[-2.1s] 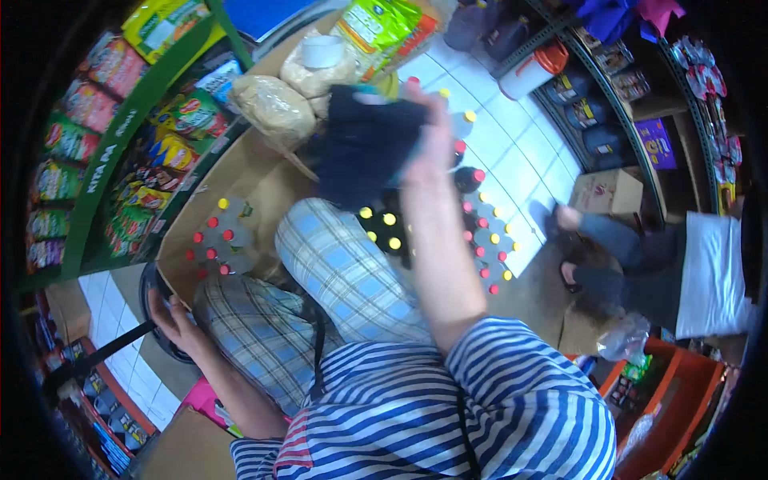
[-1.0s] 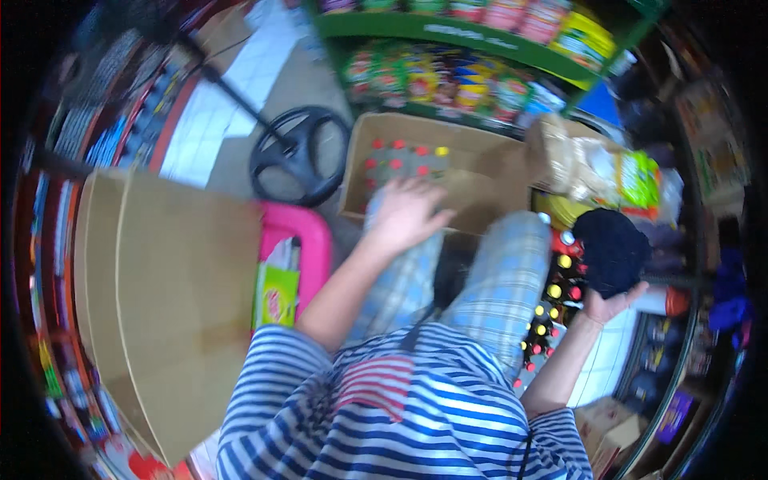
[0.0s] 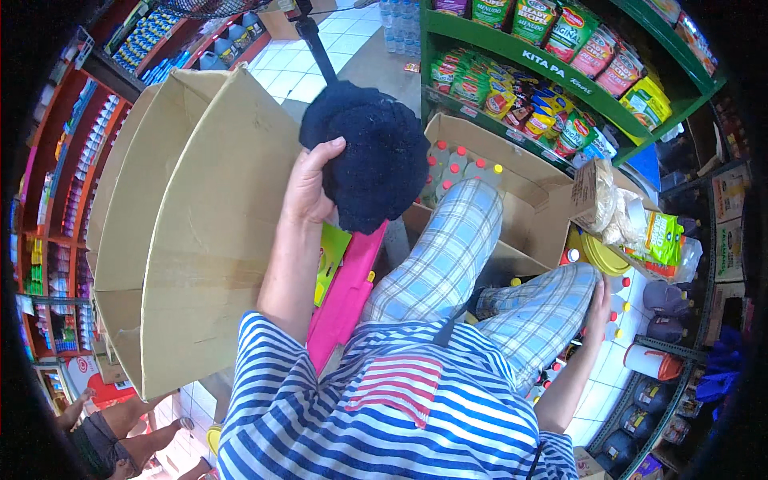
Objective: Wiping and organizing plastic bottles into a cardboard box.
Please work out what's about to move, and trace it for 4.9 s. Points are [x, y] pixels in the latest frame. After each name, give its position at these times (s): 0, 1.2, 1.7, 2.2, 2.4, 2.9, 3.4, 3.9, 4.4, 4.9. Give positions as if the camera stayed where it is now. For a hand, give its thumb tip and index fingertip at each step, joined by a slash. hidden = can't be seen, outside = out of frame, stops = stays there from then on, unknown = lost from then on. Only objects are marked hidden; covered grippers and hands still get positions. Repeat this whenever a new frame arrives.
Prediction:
dark cloth: [366, 154] [345, 180] stops
clear bottle with red cap: hidden [492, 413] [492, 413] [494, 414] [500, 405] [574, 401] [557, 166] [471, 199] [455, 209] [466, 201]
left hand: [340, 143]/[349, 128] [445, 199]/[449, 176] [442, 195]/[446, 172] [444, 194]/[448, 172] [451, 198]/[453, 175] [494, 229]/[500, 204] [551, 185]/[562, 153] [468, 211]/[473, 199] [446, 214]/[452, 209] [438, 179]/[449, 169]
right hand: [606, 283]/[610, 273] [525, 418]/[524, 416] [512, 427]/[510, 429] [491, 413]/[508, 413] [491, 404]/[501, 405] [578, 405]/[586, 403] [570, 216]/[594, 183] [543, 412]/[543, 411] [503, 440]/[501, 443] [482, 428]/[484, 436]

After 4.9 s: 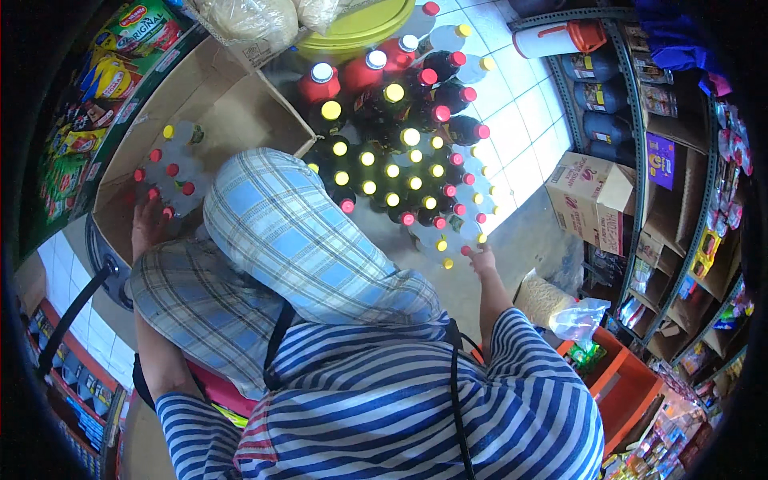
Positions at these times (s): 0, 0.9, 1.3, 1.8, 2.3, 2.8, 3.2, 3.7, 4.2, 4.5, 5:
clear bottle with red cap: [458, 245] [465, 229] [465, 226] [472, 238] [462, 179] [85, 221] [175, 230] [206, 217] [200, 225] stops
clear bottle with red cap: [473, 234] [474, 211] [472, 210] [487, 219] [535, 178] [120, 208] [187, 154] [175, 159] [205, 154] [224, 203] [223, 216]
left hand: [161, 215]/[154, 197] [108, 233]/[106, 217] [104, 239]/[104, 225] [112, 229]/[111, 215] [135, 214]/[123, 144] [142, 180]/[124, 141] [221, 216]/[221, 199] [230, 212]/[235, 199] [214, 225]/[217, 212] [211, 219]/[214, 211] [204, 229]/[205, 215]
right hand: [465, 254]/[476, 250] [468, 216]/[486, 212] [471, 211]/[484, 215] [491, 227]/[505, 225] [585, 176]/[598, 135] [126, 177]/[101, 155] [199, 142]/[194, 126] [194, 151]/[197, 132] [226, 156]/[227, 135] [238, 206]/[240, 187] [241, 222]/[241, 208]

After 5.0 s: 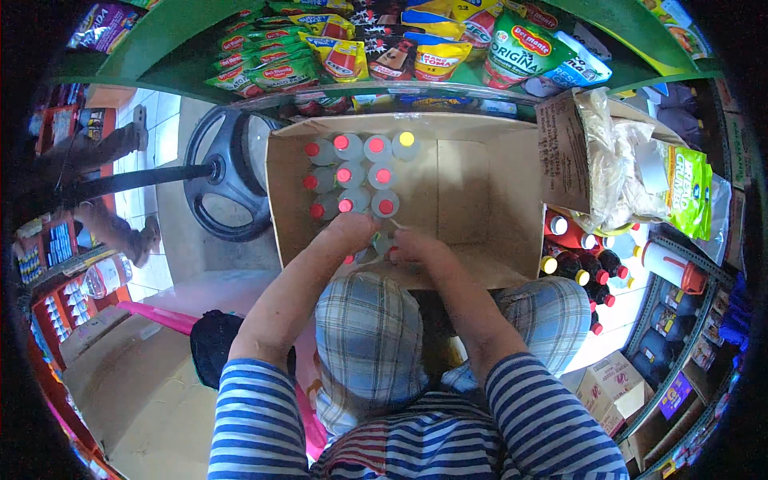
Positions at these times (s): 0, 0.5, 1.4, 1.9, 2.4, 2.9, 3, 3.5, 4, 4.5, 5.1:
left hand: [359, 240]/[368, 229] [365, 237]/[373, 222] [437, 225]/[419, 231] [344, 195]/[342, 175] [344, 232]/[341, 216] [330, 307]/[333, 291] [329, 298]/[325, 280] [347, 306]/[341, 290] unknown
right hand: [390, 258]/[393, 243] [381, 259]/[383, 241] [344, 209]/[350, 183] [492, 404]/[520, 374] [543, 342]/[548, 334] [547, 325]/[553, 318] [546, 315]/[558, 310] [549, 293]/[560, 307] [552, 296]/[563, 306] [553, 298]/[561, 307] [561, 309]/[571, 311]

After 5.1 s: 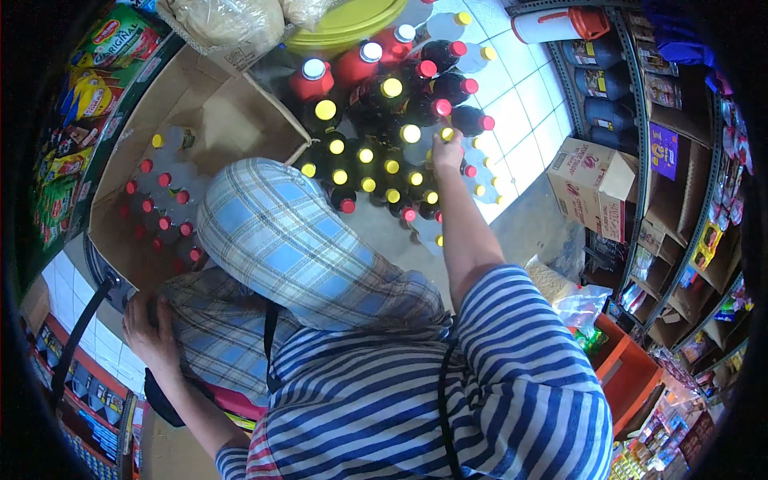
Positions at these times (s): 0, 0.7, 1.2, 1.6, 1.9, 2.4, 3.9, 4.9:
clear bottle with yellow cap: [439, 140] [450, 159] [48, 180] [181, 166] stops
clear bottle with yellow cap: [424, 152] [479, 191] [143, 131] [226, 168] [222, 164] [218, 169] hidden [203, 175]
right hand: [437, 136]/[453, 130] [508, 188]/[514, 150] [121, 97]/[99, 46] [205, 160]/[203, 138] [201, 158]/[199, 140] [208, 175]/[205, 132] [440, 244]/[452, 219] [440, 246]/[451, 221]

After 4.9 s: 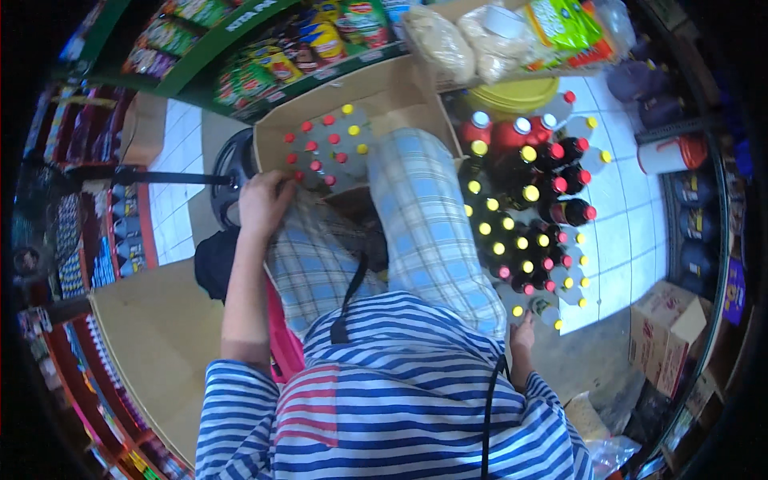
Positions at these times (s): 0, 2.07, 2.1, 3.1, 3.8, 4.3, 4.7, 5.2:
clear bottle with yellow cap: [514, 305] [343, 72] [338, 82] [395, 188] [366, 169] stops
clear bottle with yellow cap: [516, 324] [373, 100] [366, 103] [415, 194] [384, 180] stops
left hand: [291, 183]/[287, 177] [276, 96]/[287, 93] [276, 94]/[287, 91] [310, 98]/[315, 96] [312, 103]/[317, 102] [316, 136]/[316, 131] [273, 168]/[274, 159] [268, 175]/[267, 169]
right hand: [512, 327]/[531, 309] [415, 80]/[398, 51] [394, 87]/[376, 65] [401, 190]/[396, 171] [362, 122]/[371, 102] [619, 248]/[624, 240] [554, 322]/[567, 323] [557, 300]/[568, 300]

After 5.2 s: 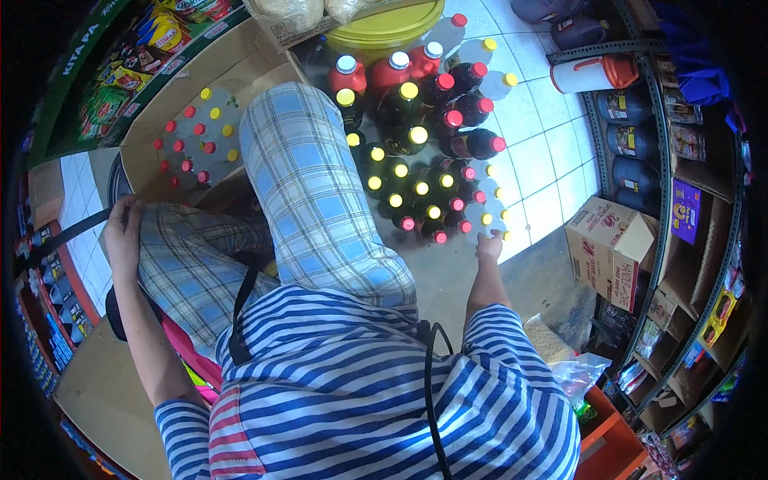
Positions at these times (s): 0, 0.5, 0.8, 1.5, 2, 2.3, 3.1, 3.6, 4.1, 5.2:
clear bottle with yellow cap: [482, 238] [478, 214] [478, 216] [484, 242] [556, 210] outside [240, 87] [227, 88] stops
clear bottle with yellow cap: [493, 228] [494, 226] [492, 224] [495, 232] [547, 249] [367, 41] [270, 100] [282, 97] [236, 106] [236, 106]
left hand: [134, 205]/[133, 197] [133, 205]/[133, 199] [136, 207]/[132, 203] [139, 203]/[136, 198] [111, 151]/[123, 138] [136, 114]/[145, 105] [119, 122]/[126, 112] [123, 119]/[129, 108] [123, 116]/[133, 110] [118, 222]/[121, 215]
right hand: [481, 235]/[493, 232] [476, 224]/[493, 208] [473, 230]/[489, 215] [486, 244]/[500, 240] [590, 241]/[608, 219] unknown

